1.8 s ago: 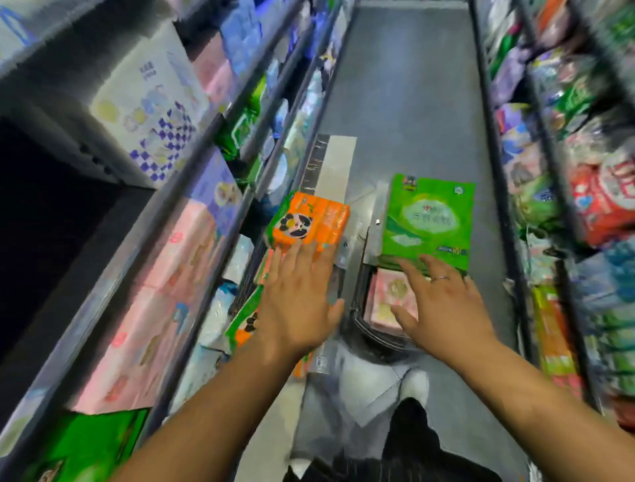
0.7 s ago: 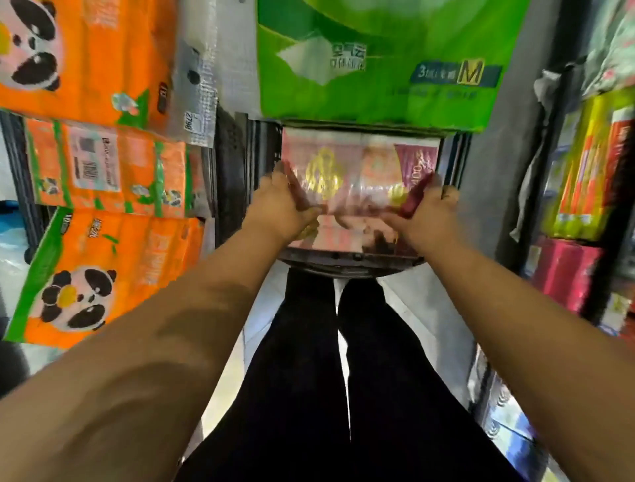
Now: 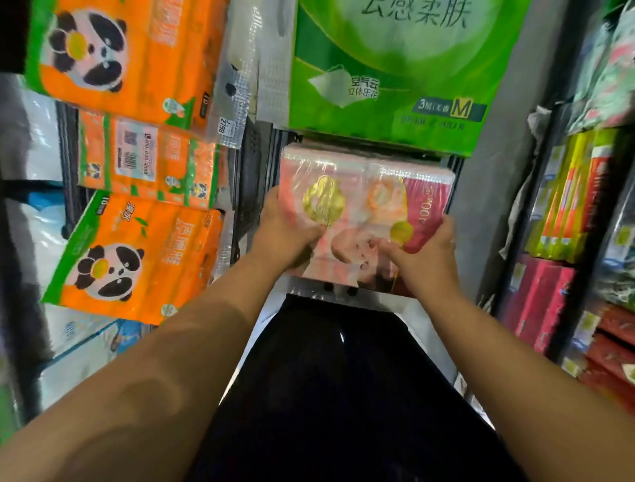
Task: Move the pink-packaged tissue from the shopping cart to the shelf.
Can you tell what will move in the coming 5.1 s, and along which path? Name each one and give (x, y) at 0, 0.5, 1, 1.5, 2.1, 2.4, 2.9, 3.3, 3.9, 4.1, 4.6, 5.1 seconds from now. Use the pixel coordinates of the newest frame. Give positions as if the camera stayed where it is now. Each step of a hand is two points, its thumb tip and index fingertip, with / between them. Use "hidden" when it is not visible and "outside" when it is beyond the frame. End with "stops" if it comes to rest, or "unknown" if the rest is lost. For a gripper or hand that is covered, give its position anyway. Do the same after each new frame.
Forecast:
pink tissue pack with baby picture: (362, 219) (284, 273) outside outside hidden hidden hidden hidden hidden hidden hidden hidden
left hand: (325, 228)/(289, 186) (199, 300)/(153, 280) outside outside unknown
right hand: (380, 239)/(434, 209) (330, 273)/(373, 219) outside/(14, 474) outside unknown

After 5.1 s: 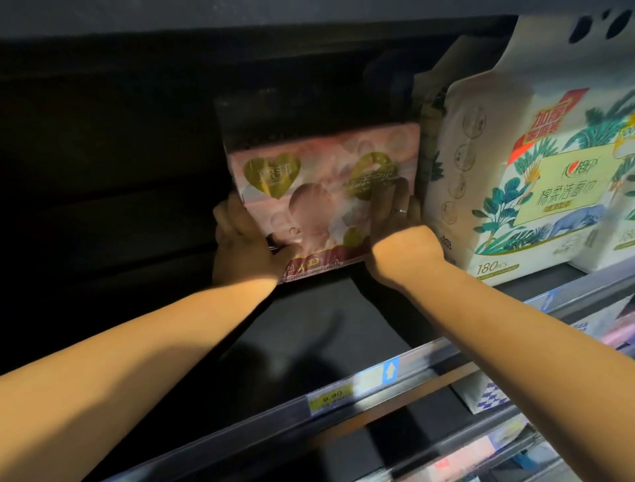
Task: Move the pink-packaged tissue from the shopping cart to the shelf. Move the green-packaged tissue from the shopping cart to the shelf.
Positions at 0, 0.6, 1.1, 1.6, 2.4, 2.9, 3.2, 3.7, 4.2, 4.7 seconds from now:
left hand: (296, 247)/(234, 189) (286, 293)/(247, 223) (468, 465)/(457, 339) outside unknown
right hand: (387, 252)/(396, 249) (376, 271)/(399, 231) (536, 458)/(566, 348) outside unknown

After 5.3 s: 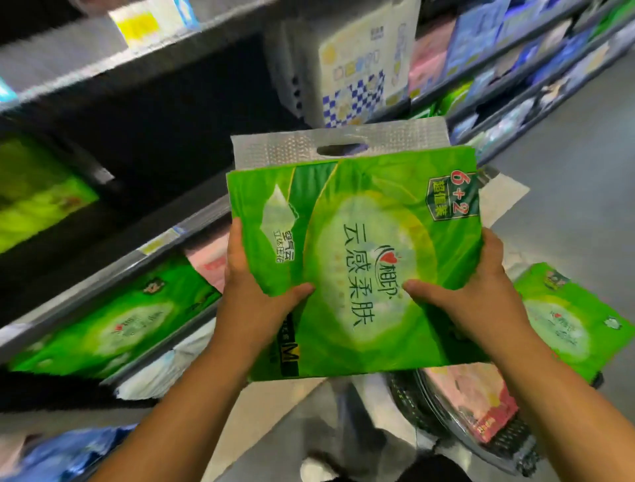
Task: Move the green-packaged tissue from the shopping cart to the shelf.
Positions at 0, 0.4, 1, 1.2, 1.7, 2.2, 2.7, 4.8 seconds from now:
green 6+2 tissue pack: (359, 263) (236, 208) outside outside outside outside outside outside
left hand: (312, 285)/(236, 211) (109, 252)/outside unknown
right hand: (408, 283)/(476, 220) (281, 223)/(355, 114) outside outside outside outside outside outside

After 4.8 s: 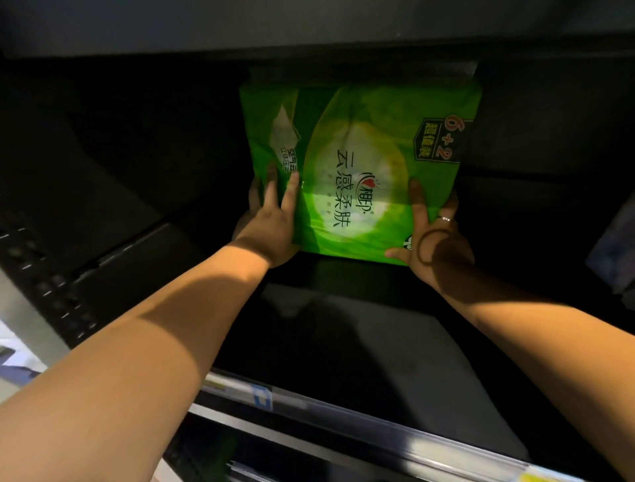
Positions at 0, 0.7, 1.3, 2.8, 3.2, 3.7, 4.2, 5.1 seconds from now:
green 6+2 tissue pack: (357, 174) (363, 201) stops
left hand: (303, 239)/(289, 167) (374, 313)/(373, 227) unknown
right hand: (375, 250)/(401, 175) (460, 306)/(488, 269) unknown

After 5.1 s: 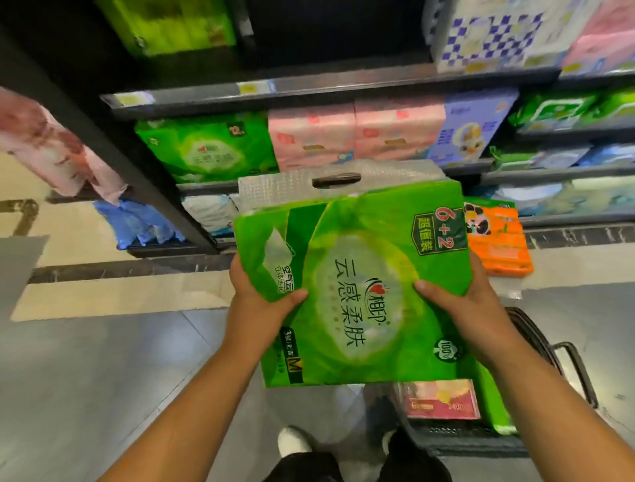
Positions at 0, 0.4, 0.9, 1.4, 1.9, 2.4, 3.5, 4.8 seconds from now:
green 6+2 tissue pack: (357, 288) (117, 220) outside outside outside outside outside outside
left hand: (293, 287)/(236, 243) (52, 219)/outside outside outside unknown
right hand: (401, 279)/(430, 237) (190, 198)/(239, 135) outside outside outside outside outside outside

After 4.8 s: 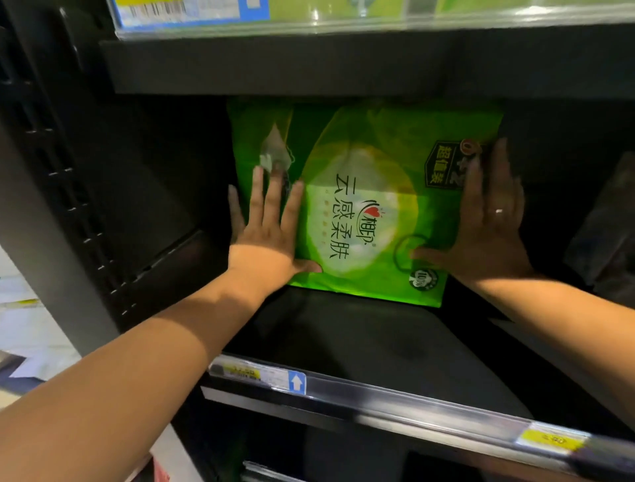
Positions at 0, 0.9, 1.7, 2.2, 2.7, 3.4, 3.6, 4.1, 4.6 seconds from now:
green 6+2 tissue pack: (362, 204) (357, 204) (391, 296) hidden hidden hidden hidden hidden hidden
left hand: (323, 272)/(302, 174) (316, 278)/(307, 194) outside unknown
right hand: (402, 255)/(457, 166) (397, 297)/(416, 213) outside unknown

